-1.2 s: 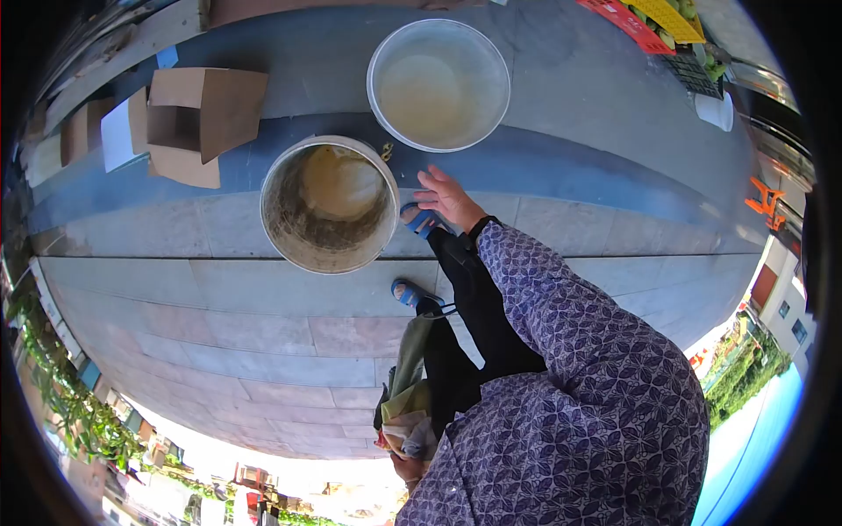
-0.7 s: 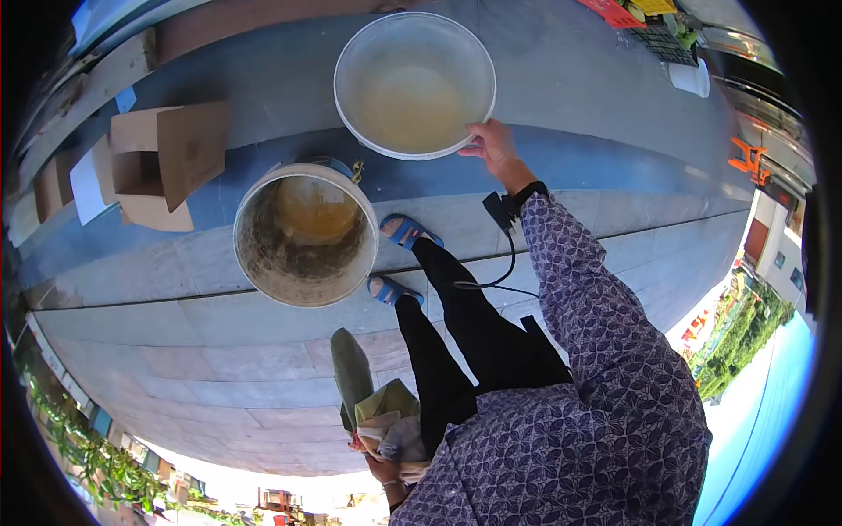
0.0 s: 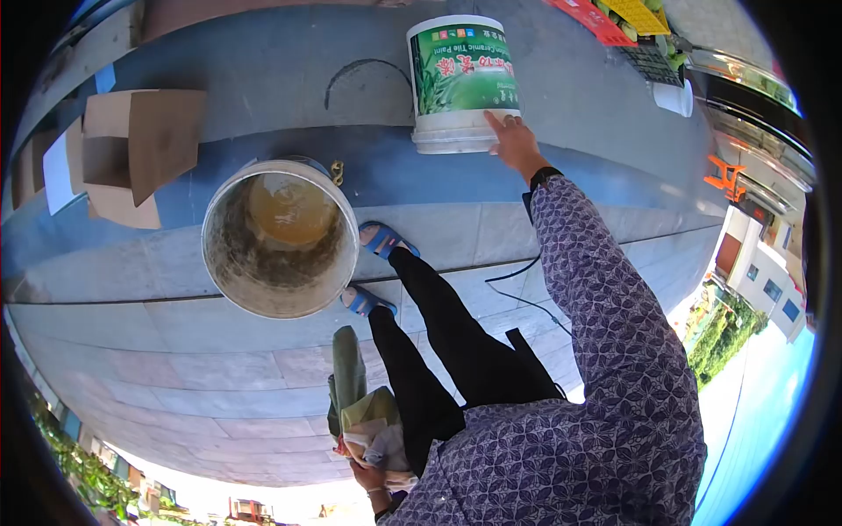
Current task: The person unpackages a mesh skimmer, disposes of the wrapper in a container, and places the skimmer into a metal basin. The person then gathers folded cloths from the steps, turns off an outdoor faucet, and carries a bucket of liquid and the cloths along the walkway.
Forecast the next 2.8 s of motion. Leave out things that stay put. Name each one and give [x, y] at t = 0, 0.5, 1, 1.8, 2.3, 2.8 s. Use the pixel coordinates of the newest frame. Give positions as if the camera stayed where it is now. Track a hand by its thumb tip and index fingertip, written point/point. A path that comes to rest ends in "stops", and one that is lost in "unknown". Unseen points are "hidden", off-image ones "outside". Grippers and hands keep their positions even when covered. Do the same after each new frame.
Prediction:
white bucket with green label: [464, 84] [485, 99] stops
dirty white bucket: [280, 235] [280, 235] [283, 266] [208, 367] [104, 425] hidden
bundle of folded cloths: [367, 416] [366, 432] [354, 461] [297, 516] outside [142, 502]
left hand: [368, 454]/[355, 453] [373, 469]/[359, 469] [379, 492]/[355, 492] outside outside [153, 517]/[157, 517]
right hand: [497, 148]/[488, 112] [392, 244]/[397, 202] [340, 293]/[343, 247] [214, 414]/[221, 385] [91, 453]/[96, 443] unknown

